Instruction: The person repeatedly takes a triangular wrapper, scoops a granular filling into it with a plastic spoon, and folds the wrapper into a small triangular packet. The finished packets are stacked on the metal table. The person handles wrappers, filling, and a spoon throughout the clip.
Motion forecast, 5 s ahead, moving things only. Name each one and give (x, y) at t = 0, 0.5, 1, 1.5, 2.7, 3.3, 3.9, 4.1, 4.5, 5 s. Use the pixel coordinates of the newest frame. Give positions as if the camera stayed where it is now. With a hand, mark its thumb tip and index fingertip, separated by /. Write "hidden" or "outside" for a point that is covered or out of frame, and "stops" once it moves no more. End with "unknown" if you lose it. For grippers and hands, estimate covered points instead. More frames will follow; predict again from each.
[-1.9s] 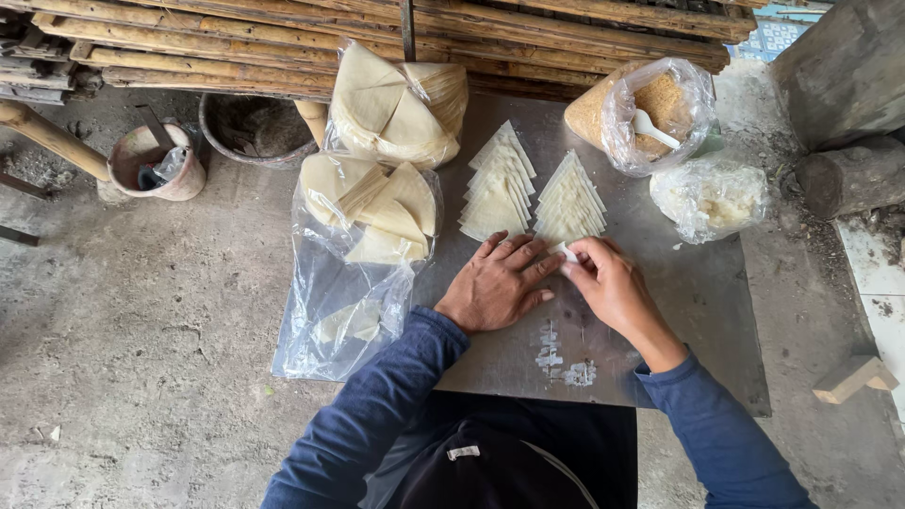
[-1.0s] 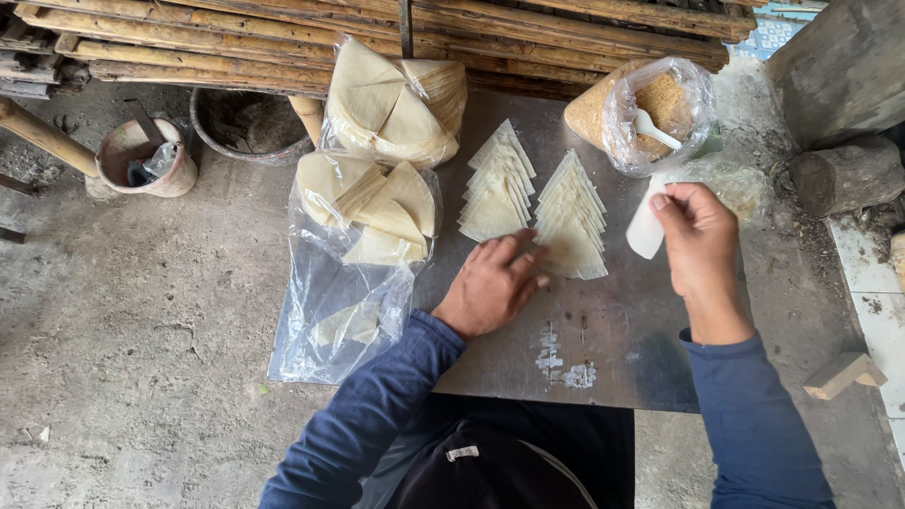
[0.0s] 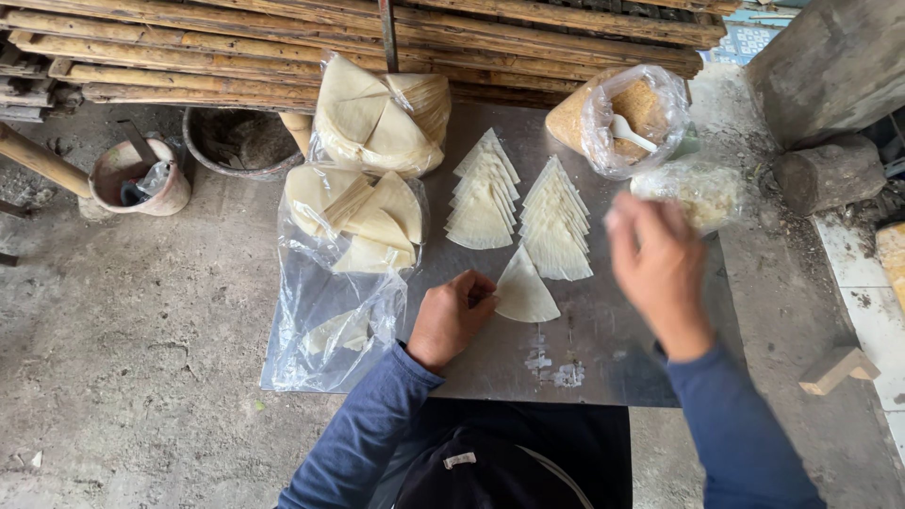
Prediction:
white plastic spoon: (631, 134) (633, 115) (629, 137) (668, 122) (534, 289) (545, 287) (546, 287) (581, 252) (640, 132) (619, 139)
right hand: (613, 217)/(619, 199) (646, 136)/(649, 118) (653, 138)/(643, 134) (701, 138)/(691, 130) (581, 303)/(568, 290) (586, 298)/(579, 288) (588, 300)/(581, 290) (620, 270)/(614, 260) (675, 130)/(676, 117) (554, 323)/(549, 305)

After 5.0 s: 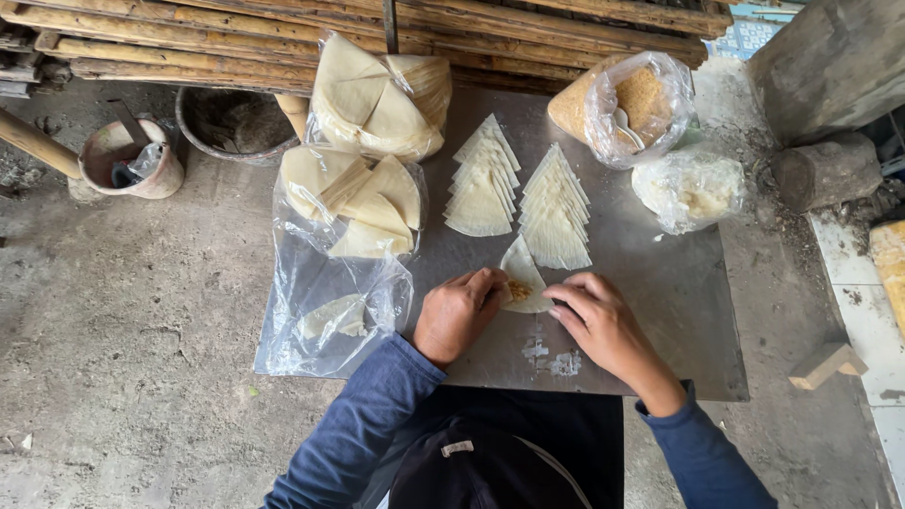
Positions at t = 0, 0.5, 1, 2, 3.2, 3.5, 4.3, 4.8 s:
left hand: (501, 294)/(500, 280) (505, 299)/(504, 289) (506, 300)/(508, 287) (505, 298)/(507, 283) (507, 283)/(507, 275) (510, 280)/(504, 270) (506, 267)/(504, 260) (511, 268)/(503, 260)
right hand: (554, 315)/(550, 297) (543, 305)/(527, 287) (527, 303)/(523, 291) (530, 292)/(524, 278) (522, 290)/(523, 275) (519, 286)/(522, 276) (519, 283)/(525, 267) (524, 275)/(526, 262)

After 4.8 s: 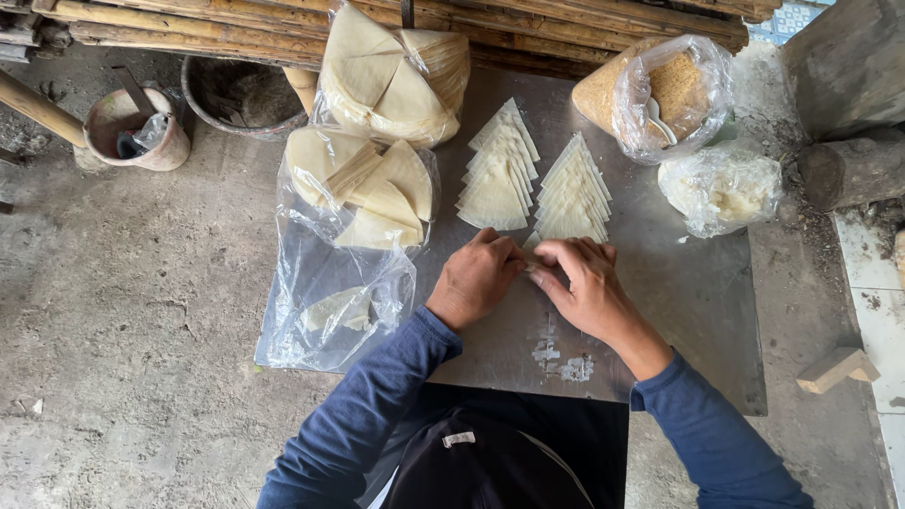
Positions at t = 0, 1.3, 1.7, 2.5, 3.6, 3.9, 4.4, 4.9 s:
pale triangular wrapper: (530, 262) (518, 285) (518, 270) (528, 264) hidden hidden hidden hidden
left hand: (522, 264)/(515, 256) (505, 286)/(506, 262) (491, 278)/(492, 256) (493, 279)/(492, 257) (527, 258)/(528, 242) (537, 245)/(530, 240) (538, 243)/(534, 234) (544, 242)/(534, 234)
right hand: (536, 272)/(539, 259) (512, 322)/(532, 274) (495, 302)/(533, 232) (558, 268)/(551, 245) (498, 462)/(487, 433) (563, 282)/(572, 264) (564, 244)/(569, 240) (567, 244)/(570, 239)

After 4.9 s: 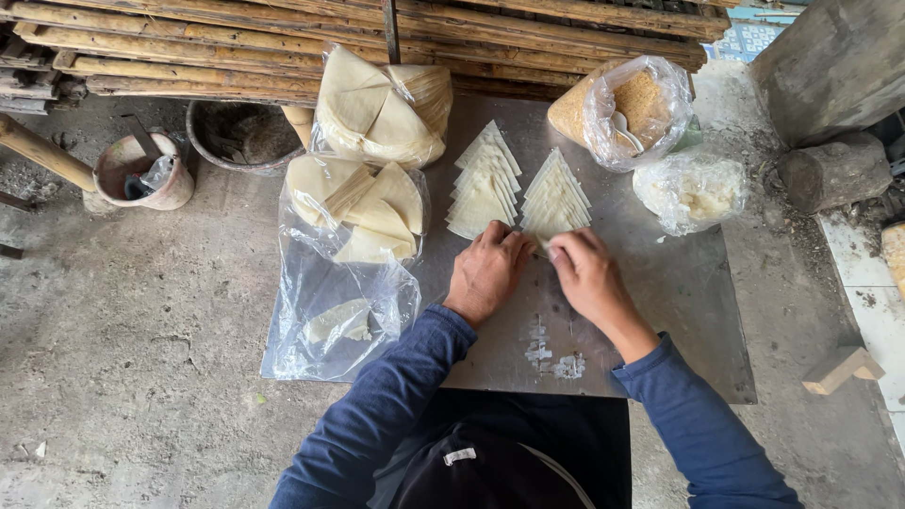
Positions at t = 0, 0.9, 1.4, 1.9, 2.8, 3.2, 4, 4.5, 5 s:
white plastic spoon: (625, 131) (625, 131) (625, 131) (625, 128) (648, 120) (649, 166) (536, 278) (541, 272) (672, 136)
pale triangular wrapper: (549, 235) (590, 218) (509, 272) (516, 286) stops
left hand: (531, 249)/(521, 242) (506, 246)/(508, 244) (493, 280)/(486, 272) (494, 291)/(485, 274) (493, 293)/(485, 276) (489, 289)/(480, 272) (482, 287)/(479, 273) stops
right hand: (553, 250)/(555, 244) (602, 215)/(598, 207) (497, 304)/(501, 293) (629, 145)/(643, 142) (684, 132)/(673, 126) (685, 195)/(679, 182) (576, 287)/(568, 277) (583, 280)/(576, 272) (715, 156)/(706, 148)

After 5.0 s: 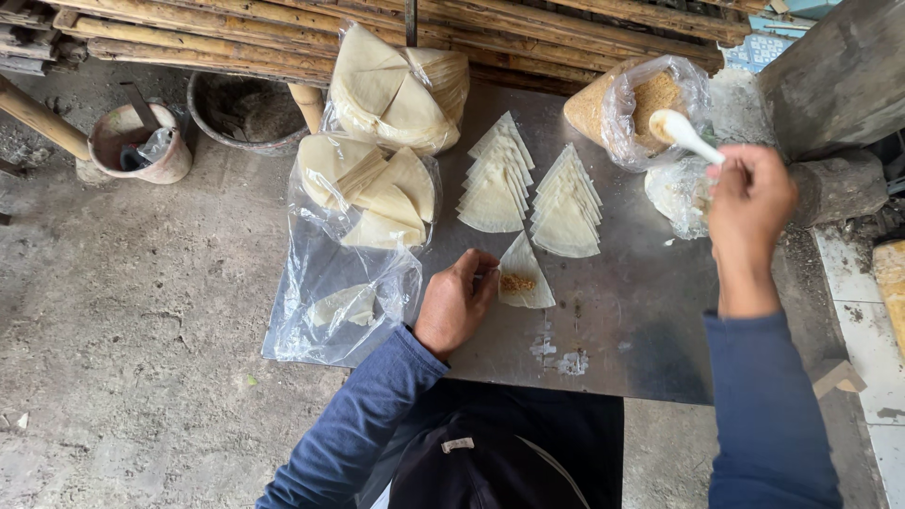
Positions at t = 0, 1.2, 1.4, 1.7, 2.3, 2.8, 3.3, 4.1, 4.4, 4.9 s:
white plastic spoon: (692, 139) (653, 132) stops
left hand: (496, 274)/(492, 263) (504, 288)/(505, 270) (507, 287)/(505, 272) (505, 289)/(510, 278) (510, 293)/(509, 279) (510, 276)/(512, 269) (510, 268)/(505, 257) (508, 275)/(504, 270) (508, 269)/(506, 264) (513, 260)/(508, 255)
right hand: (730, 162)/(722, 153) (537, 287)/(525, 276) (526, 291)/(528, 277) (525, 296)/(522, 284) (524, 305)/(525, 284) (530, 274)/(530, 266) (532, 275)/(527, 266) (517, 282)/(523, 273) (516, 281)/(521, 268) (520, 276)/(525, 260)

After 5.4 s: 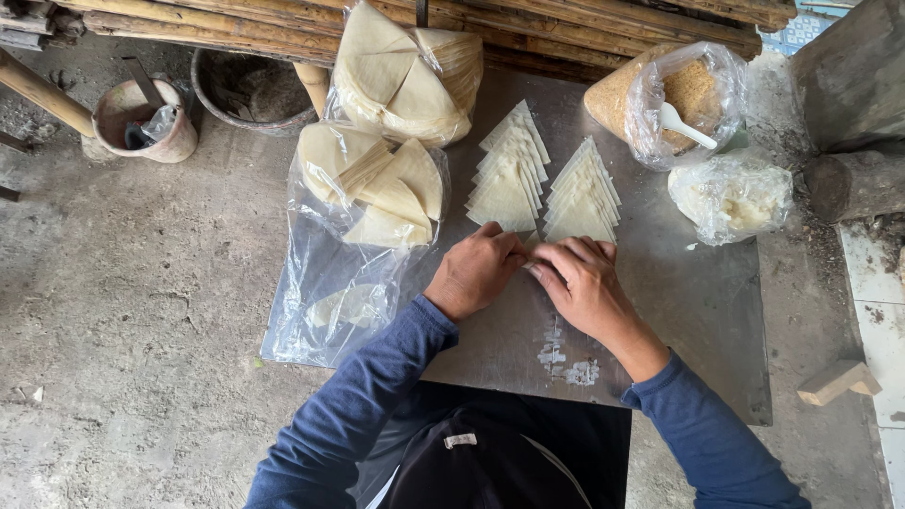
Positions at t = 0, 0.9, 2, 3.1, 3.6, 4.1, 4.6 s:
left hand: (522, 258)/(519, 252) (523, 245)/(522, 239) (492, 255)/(494, 228) (487, 251)/(489, 230) (488, 253)/(490, 235) (515, 279)/(516, 254) (537, 277)/(531, 236)
right hand: (533, 270)/(537, 255) (538, 257)/(538, 249) (501, 303)/(536, 241) (532, 279)/(535, 269) (496, 394)/(507, 379) (571, 266)/(574, 248) (596, 223)/(599, 221)

